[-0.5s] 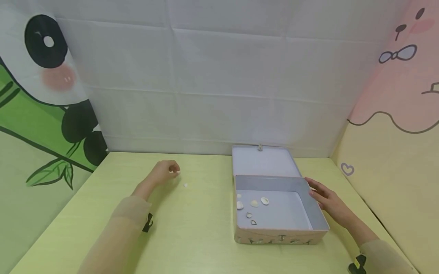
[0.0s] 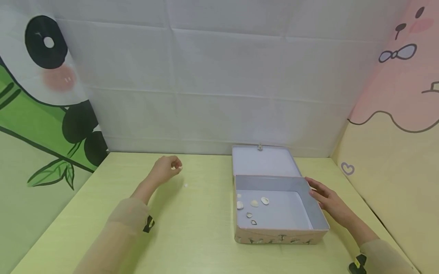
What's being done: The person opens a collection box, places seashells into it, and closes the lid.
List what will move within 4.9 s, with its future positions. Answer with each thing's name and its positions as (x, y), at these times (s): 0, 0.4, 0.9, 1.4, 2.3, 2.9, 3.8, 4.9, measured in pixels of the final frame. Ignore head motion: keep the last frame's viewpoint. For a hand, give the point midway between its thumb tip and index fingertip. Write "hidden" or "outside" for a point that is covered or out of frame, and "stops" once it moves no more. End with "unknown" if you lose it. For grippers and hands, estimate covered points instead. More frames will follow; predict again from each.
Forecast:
small white seashell: (180, 168) (184, 166) (191, 162) (204, 161) (233, 174) (246, 186) (252, 197) (247, 204)
left hand: (175, 168) (179, 165) (186, 162) (199, 162) (227, 174) (240, 186) (245, 197) (221, 186)

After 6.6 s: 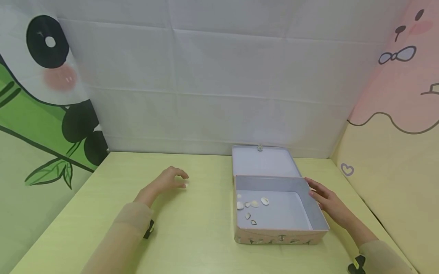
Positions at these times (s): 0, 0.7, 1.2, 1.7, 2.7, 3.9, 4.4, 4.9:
tiny white seashell: (186, 186) (186, 185) (186, 185) (187, 185) (188, 185) (204, 174) (216, 176) (233, 180)
left hand: (181, 181) (181, 184) (181, 185) (182, 185) (183, 183) (198, 175) (210, 174) (226, 178)

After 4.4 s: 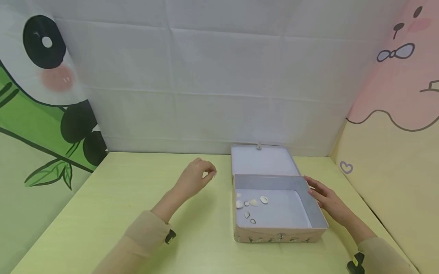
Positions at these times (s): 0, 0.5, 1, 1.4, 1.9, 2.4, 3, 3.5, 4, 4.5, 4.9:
tiny white seashell: (215, 175) (234, 182) (247, 196) (248, 202) (249, 207) stops
left hand: (209, 173) (226, 177) (239, 190) (242, 195) (237, 182) (228, 168) (227, 163) (228, 165) (228, 164) (228, 162) (228, 159)

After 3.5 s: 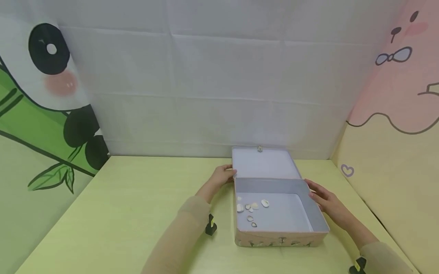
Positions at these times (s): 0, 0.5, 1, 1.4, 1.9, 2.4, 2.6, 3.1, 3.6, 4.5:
pink tin box with hinged lid: (276, 205) (276, 205) (276, 203) (276, 200) (276, 197) (275, 195) (275, 195) (275, 197) stops
left hand: (229, 168) (228, 167) (229, 165) (229, 162) (229, 160) (231, 156) (230, 153) (231, 148) (233, 153) (234, 171)

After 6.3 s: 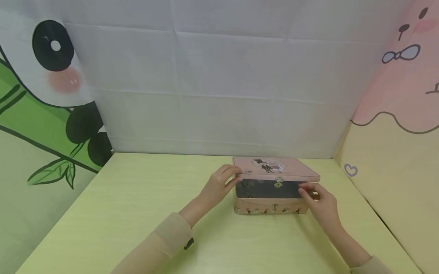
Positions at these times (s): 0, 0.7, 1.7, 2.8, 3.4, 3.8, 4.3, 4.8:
left hand: (236, 177) (237, 179) (237, 188) (240, 195) stops
right hand: (292, 189) (276, 190) (274, 199) (274, 205) (273, 207) (276, 210) (278, 203) (272, 198)

